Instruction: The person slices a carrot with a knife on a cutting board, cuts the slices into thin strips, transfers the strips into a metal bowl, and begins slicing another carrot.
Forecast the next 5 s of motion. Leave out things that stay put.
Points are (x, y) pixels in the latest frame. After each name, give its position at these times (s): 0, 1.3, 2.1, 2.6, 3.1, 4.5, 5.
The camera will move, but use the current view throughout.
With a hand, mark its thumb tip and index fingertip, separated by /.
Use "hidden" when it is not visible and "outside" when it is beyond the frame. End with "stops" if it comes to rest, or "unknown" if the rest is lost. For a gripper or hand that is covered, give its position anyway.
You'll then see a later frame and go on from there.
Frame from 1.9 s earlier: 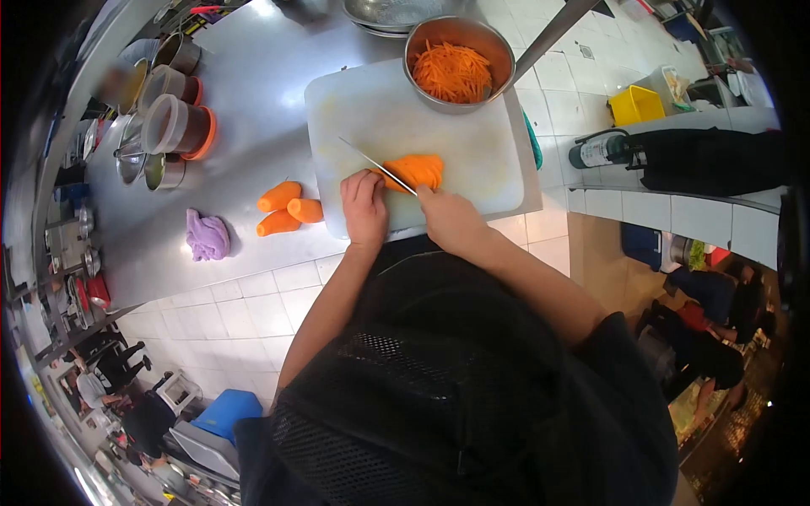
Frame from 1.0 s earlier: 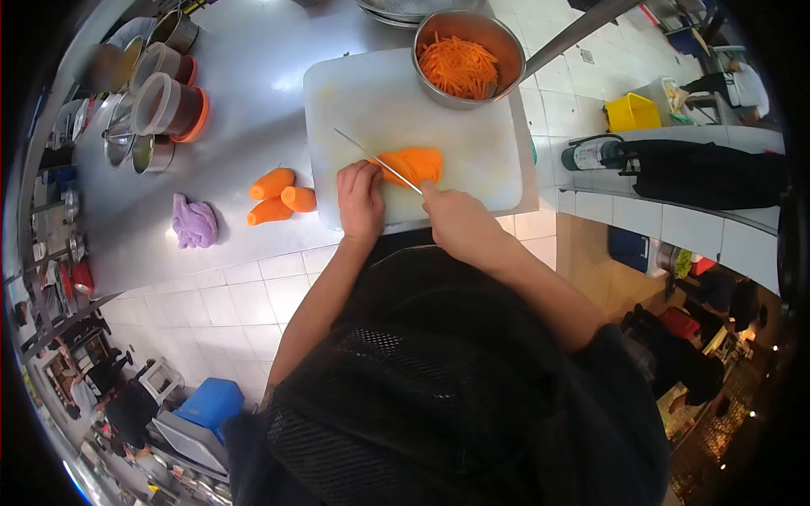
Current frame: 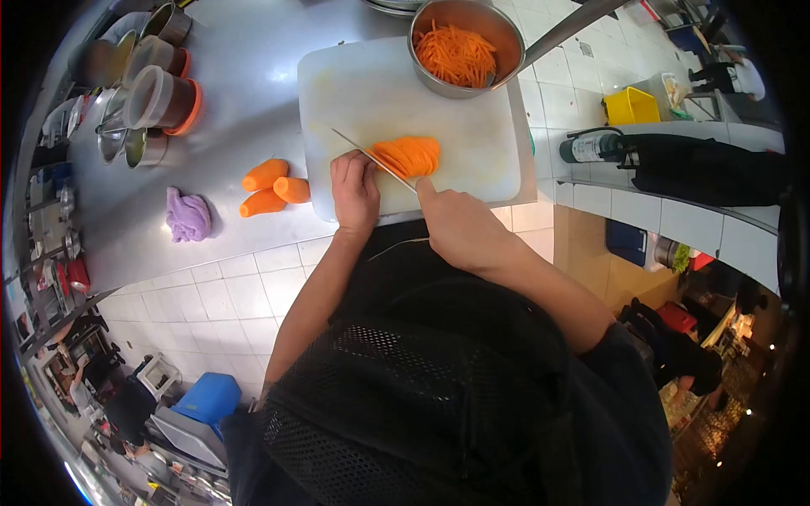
steel chef's knife: (380, 163) (382, 151) (385, 162) (366, 151) (380, 153) (367, 149) (383, 150)
right hand: (436, 214)/(434, 201) (419, 183)/(419, 171) (448, 209)/(439, 193) (415, 192)/(413, 181) (441, 198)/(435, 184) (414, 187)/(410, 177) (423, 186)/(430, 179)

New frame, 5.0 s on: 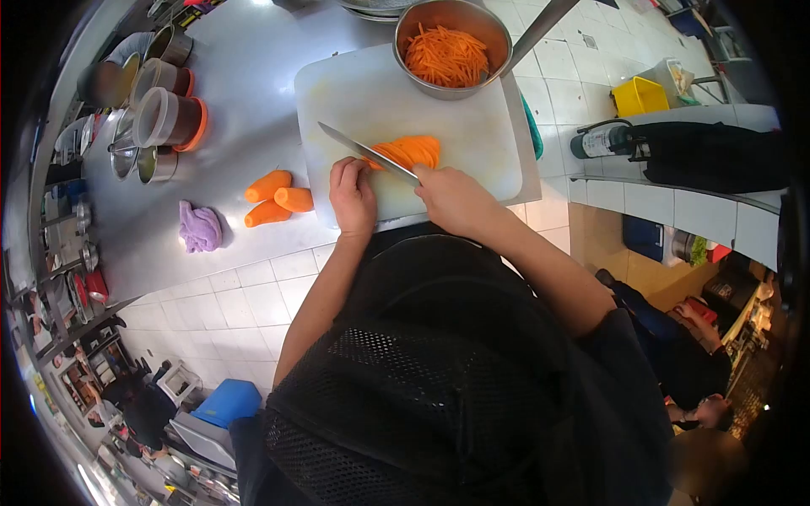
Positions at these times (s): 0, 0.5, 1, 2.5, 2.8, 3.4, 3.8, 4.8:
steel chef's knife: (377, 157) (368, 158) (388, 127) (461, 132) (448, 143) (446, 149) (427, 138) (409, 127)
left hand: (364, 166)/(365, 162) (363, 167)/(364, 162) (367, 164)/(366, 160) (437, 164)/(434, 131) (418, 148)/(422, 136) (418, 150)/(420, 139) stops
right hand: (419, 189)/(426, 182) (405, 189)/(413, 183) (433, 172)/(441, 163) (493, 168)/(494, 153) (499, 186)/(490, 167) (492, 186)/(485, 173) (477, 180)/(467, 163) (452, 169)/(448, 155)

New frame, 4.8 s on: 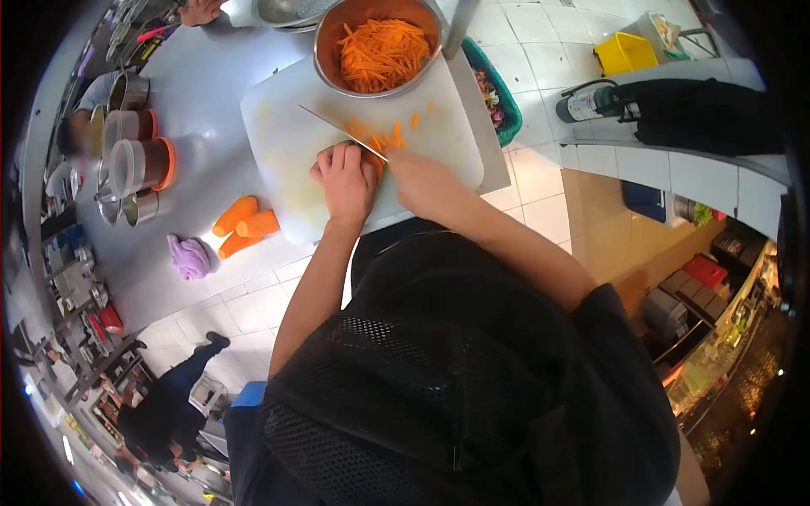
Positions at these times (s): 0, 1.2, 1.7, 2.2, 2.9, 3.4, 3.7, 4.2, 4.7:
steel chef's knife: (351, 137) (348, 138) (366, 163) (342, 137) (342, 134) (372, 165) (348, 137) (373, 142) (368, 147)
sliced carrot: (364, 159) (362, 165) (362, 169) (362, 169) (360, 170) (361, 172) (363, 173) (362, 179) (359, 173)
left hand: (364, 156)/(360, 147) (359, 166)/(358, 153) (361, 165)/(358, 153) (359, 163)/(355, 151) (358, 164)/(355, 154) (357, 165)/(354, 151) (360, 163)/(356, 150) (382, 181)/(365, 147) (352, 177)/(354, 160)
right hand: (402, 172)/(396, 158) (406, 181)/(402, 166) (422, 212)/(408, 185) (401, 179)/(389, 160) (396, 179)/(386, 156) (417, 208)/(416, 194) (391, 179)/(387, 167) (425, 184)/(415, 166) (421, 196)/(417, 181)

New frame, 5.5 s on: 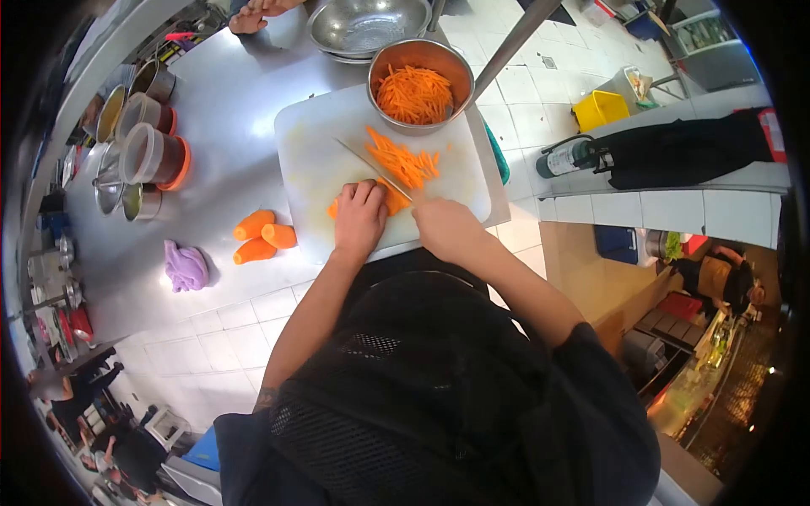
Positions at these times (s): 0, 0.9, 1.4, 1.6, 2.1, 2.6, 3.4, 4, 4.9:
steel chef's knife: (380, 172) (368, 163) (380, 175) (366, 160) (359, 172) (372, 175) (365, 173) (374, 188) (363, 180)
left hand: (383, 199)/(383, 185) (379, 201)/(379, 187) (378, 200)/(376, 191) (378, 201)/(377, 190) (367, 198)/(369, 187) (370, 199)/(370, 187) (369, 199)/(368, 188) (367, 197)/(365, 188) (359, 202)/(359, 190)
right hand: (425, 215)/(423, 206) (404, 206)/(404, 196) (409, 209)/(412, 197) (391, 196)/(396, 182) (402, 210)/(397, 193) (404, 217)/(405, 203) (401, 212)/(399, 196) (409, 228)/(408, 211) (392, 221)/(396, 201)

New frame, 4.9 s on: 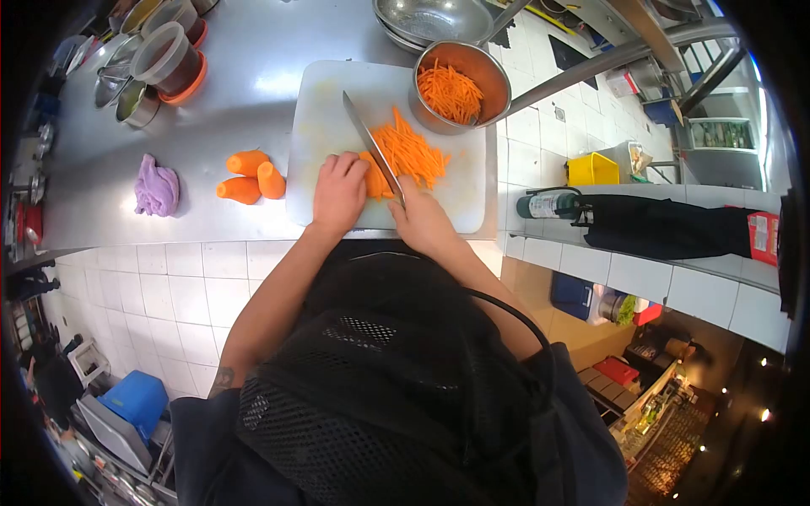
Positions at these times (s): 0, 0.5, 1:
steel chef's knife: (377, 153) (380, 170) (369, 148)
right hand: (393, 203)/(402, 185) (399, 226)/(408, 217) (388, 194)/(398, 188)

